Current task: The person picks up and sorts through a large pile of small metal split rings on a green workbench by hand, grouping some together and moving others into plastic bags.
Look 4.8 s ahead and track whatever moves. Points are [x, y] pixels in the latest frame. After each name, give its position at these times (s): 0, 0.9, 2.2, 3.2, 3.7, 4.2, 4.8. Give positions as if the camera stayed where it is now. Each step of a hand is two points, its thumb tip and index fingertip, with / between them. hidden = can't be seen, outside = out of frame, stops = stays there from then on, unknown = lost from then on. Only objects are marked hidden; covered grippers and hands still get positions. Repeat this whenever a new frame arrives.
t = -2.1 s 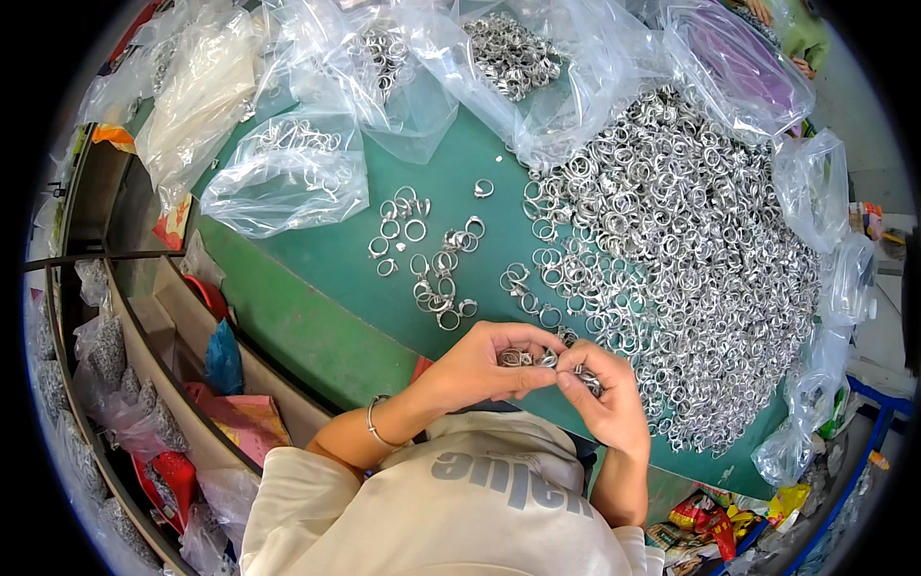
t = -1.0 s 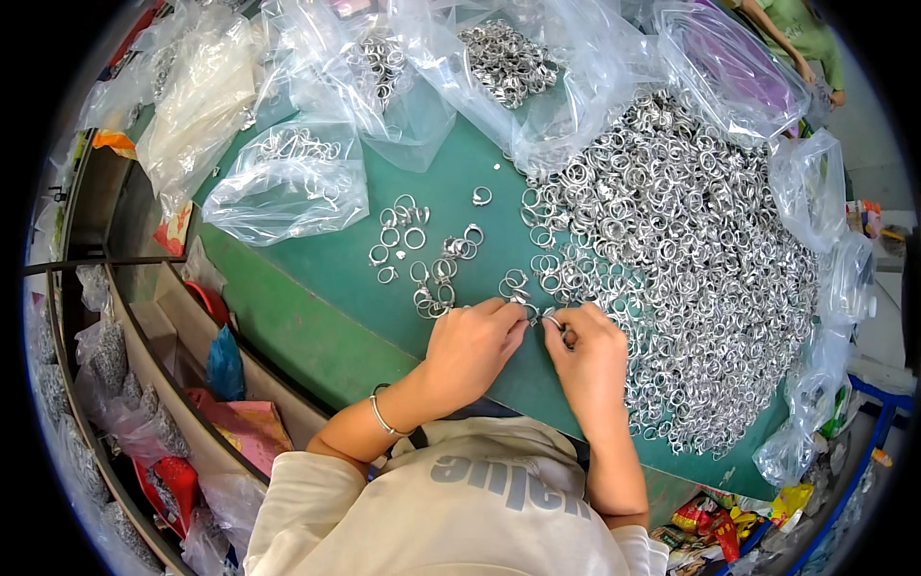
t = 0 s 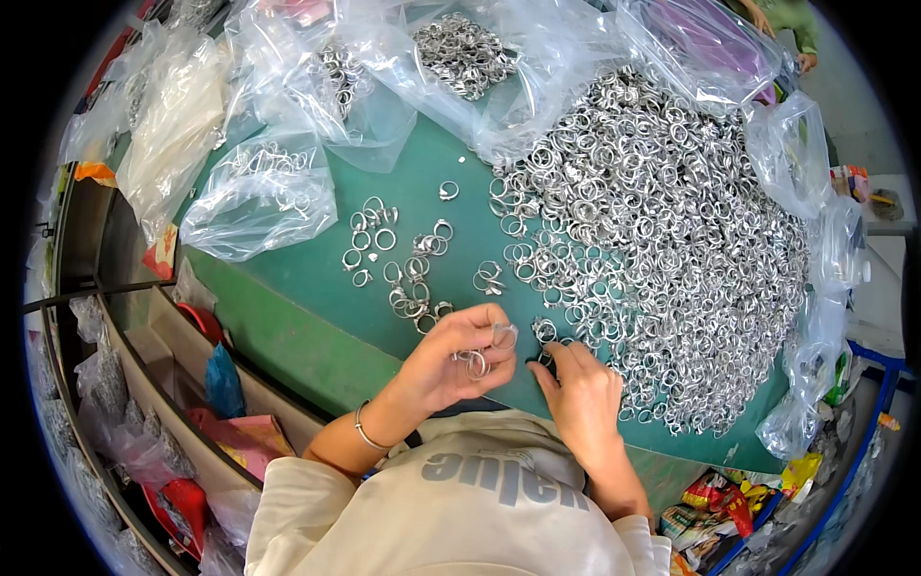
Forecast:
handful of silver rings: [472, 361] hidden [498, 340] [490, 345] [475, 348] [511, 335] [488, 343]
handful of silver rings: hidden hidden [585, 362] [618, 388] [574, 374] [559, 373] [605, 373]
left hand: [486, 328]/[491, 341] [530, 285]/[520, 300] [520, 335]/[529, 311] [519, 345]/[523, 338] [511, 345]/[509, 344] [521, 333]/[526, 318] [523, 333]/[530, 341]
right hand: [540, 367]/[551, 348] [541, 321]/[545, 327] [577, 346]/[585, 339] [623, 366]/[619, 359] [557, 357]/[564, 348] [543, 357]/[549, 348] [578, 366]/[579, 353]

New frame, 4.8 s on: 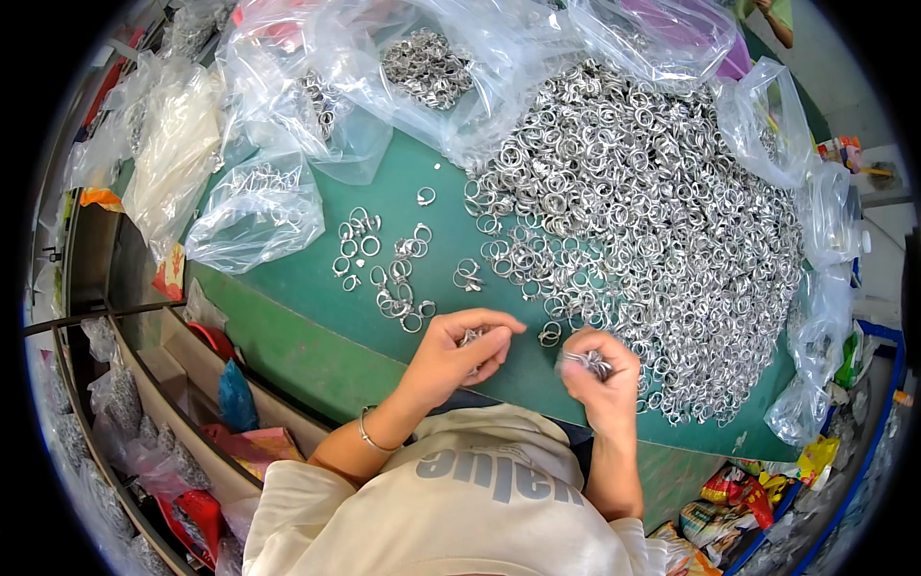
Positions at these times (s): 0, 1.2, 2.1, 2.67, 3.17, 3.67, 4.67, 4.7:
handful of silver rings: [473, 340] [488, 358] [480, 359] [482, 364] [483, 366] [497, 356] [489, 362] [489, 362]
handful of silver rings: [591, 364] hidden [606, 321] [613, 350] [592, 332] [588, 367] hidden hidden
left hand: [507, 329]/[514, 336] [496, 308]/[509, 332] [496, 321]/[518, 335] [502, 332]/[523, 342] [503, 333]/[526, 341] [536, 352]/[553, 343] [526, 356]/[542, 357] [525, 355]/[541, 357]
right hand: [565, 358]/[564, 346] [572, 307]/[590, 293] [584, 306]/[581, 307] [611, 315]/[599, 300] [568, 316]/[576, 304] [550, 350]/[556, 334] [558, 311]/[569, 298] [561, 310]/[570, 298]

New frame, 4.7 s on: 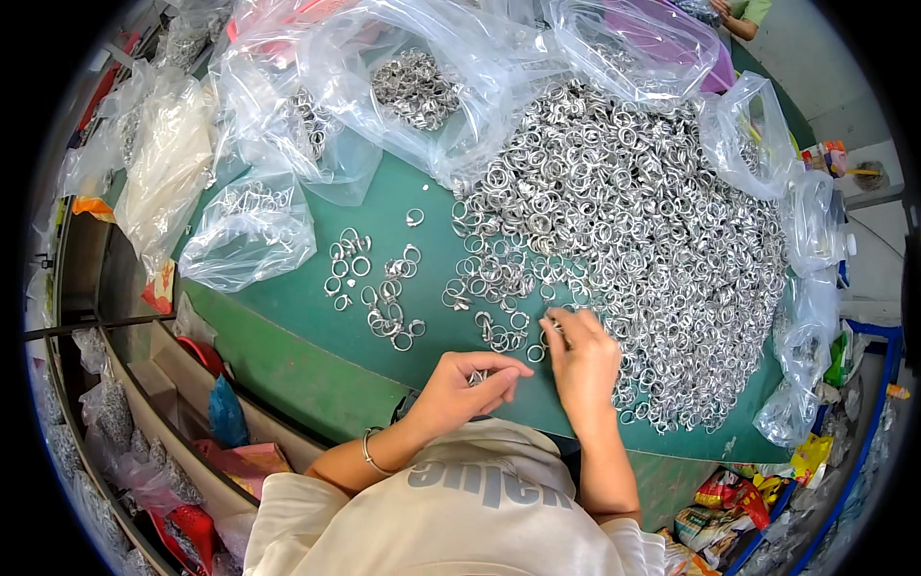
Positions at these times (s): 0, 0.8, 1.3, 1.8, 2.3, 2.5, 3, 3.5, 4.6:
handful of silver rings: [478, 377] [476, 356] [464, 342] [475, 365] [480, 358] [476, 360] [459, 344] [454, 347] [518, 334]
handful of silver rings: hidden [569, 360] [590, 354] [573, 361] [560, 368] [564, 370] [573, 375] [581, 365] [586, 318]
left hand: [513, 370]/[529, 372] [508, 349]/[521, 337] [495, 331]/[506, 324] [495, 337]/[513, 336] [507, 352]/[523, 347] [508, 353]/[523, 343] [494, 334]/[501, 320] [480, 336]/[481, 315] [499, 297]/[535, 290]
right hand: [547, 325]/[556, 314] [541, 355]/[538, 350] [563, 338]/[561, 335] [579, 333]/[568, 331] [542, 355]/[536, 345] [532, 362]/[531, 360] [542, 368]/[540, 369] [557, 353]/[557, 353] [623, 294]/[600, 289]

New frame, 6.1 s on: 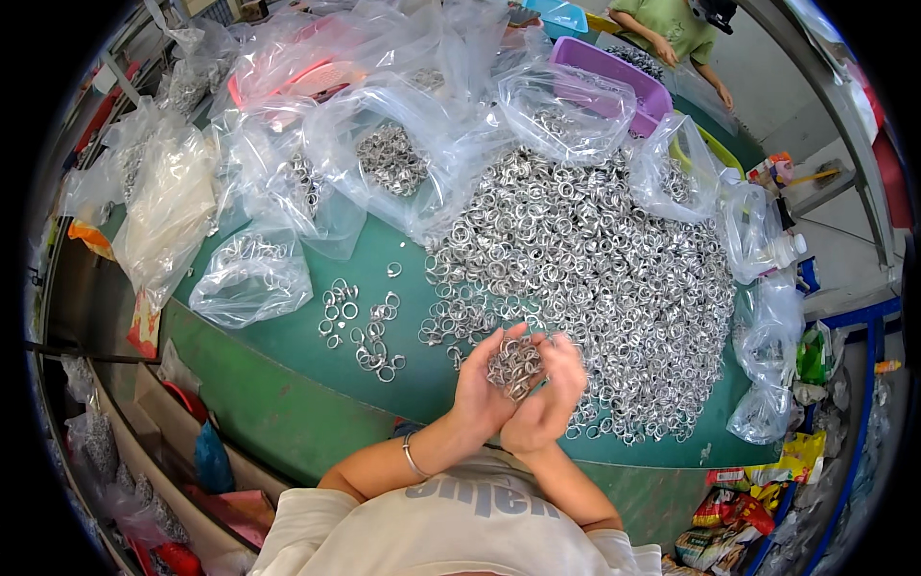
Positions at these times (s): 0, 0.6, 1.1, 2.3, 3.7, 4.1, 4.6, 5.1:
handful of silver rings: [514, 367] [521, 348] [494, 359] [573, 264] hidden hidden hidden hidden
left hand: [496, 332]/[520, 325] [519, 346]/[534, 328] [485, 330]/[498, 326] [581, 221]/[587, 223] [527, 283]/[547, 246] [511, 343]/[521, 328] [509, 318]/[529, 279] [509, 343]/[531, 302]
right hand: [519, 394]/[553, 347] [528, 355]/[538, 313] [505, 375]/[502, 347] [602, 377]/[600, 368] [530, 299]/[559, 248] [520, 372]/[529, 325] [527, 321]/[546, 269] [552, 346]/[564, 308]

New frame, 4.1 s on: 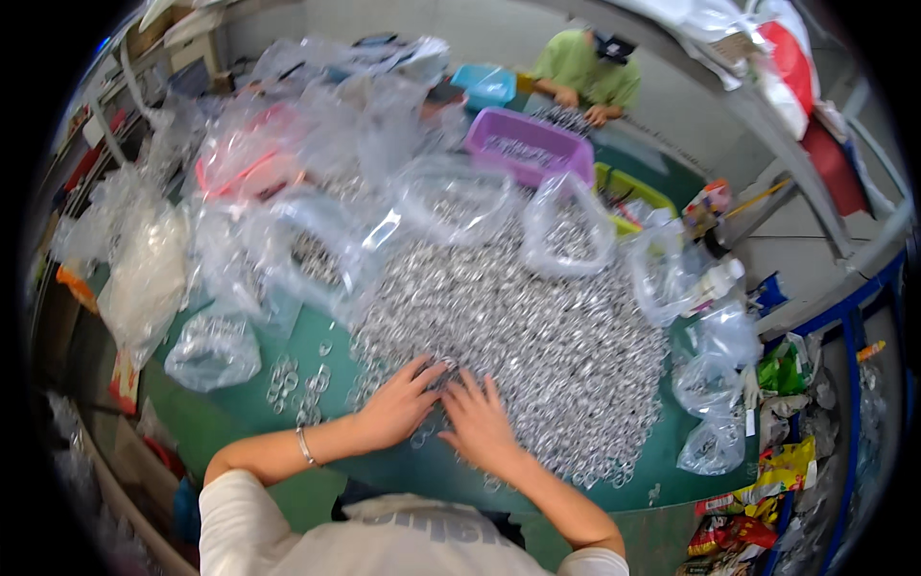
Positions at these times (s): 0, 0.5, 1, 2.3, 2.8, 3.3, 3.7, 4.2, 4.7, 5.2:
left hand: [429, 410]/[437, 396] [428, 388]/[440, 353] [426, 410]/[439, 373] [393, 367]/[397, 344] [373, 382]/[387, 344] [426, 311]/[430, 278] [428, 398]/[452, 373] [430, 392]/[434, 353] [403, 419]/[417, 402] [415, 299]/[419, 290]
right hand: [443, 435]/[446, 393] [442, 390]/[453, 344] [466, 410]/[472, 376] [517, 379]/[508, 372] [469, 391]/[471, 388] [463, 303]/[446, 277] [473, 399]/[453, 385] [468, 378]/[441, 349] [491, 364]/[487, 354] [467, 345]/[463, 331]

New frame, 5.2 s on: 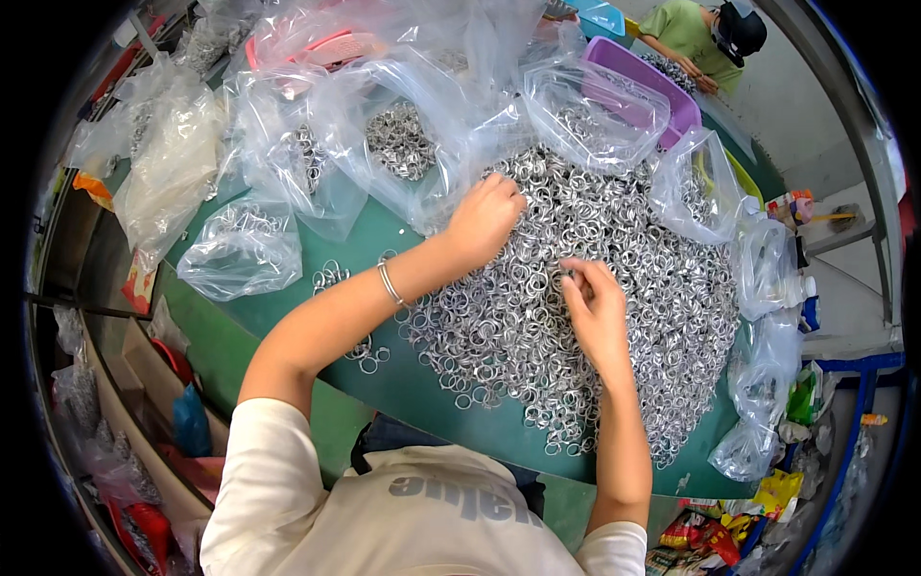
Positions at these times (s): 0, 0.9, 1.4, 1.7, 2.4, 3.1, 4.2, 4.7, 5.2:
small bunch of silver rings: [576, 279] [586, 343] [590, 380] [593, 386] [598, 400] [561, 360] hidden hidden hidden
left hand: [509, 215]/[516, 206] [483, 355]/[499, 323] [466, 340]/[482, 319] [486, 349]/[505, 333] [502, 347]/[504, 340] [452, 337]/[454, 321] [416, 329]/[419, 316] [424, 477]/[422, 478] [344, 466]/[343, 461]
right hand: [566, 284]/[563, 266] [525, 358]/[529, 343] [598, 361]/[598, 362] [529, 354]/[533, 344] [607, 367]/[587, 380] [546, 344]/[552, 338] [513, 306]/[517, 304] [534, 524]/[542, 526] [496, 542]/[516, 540]

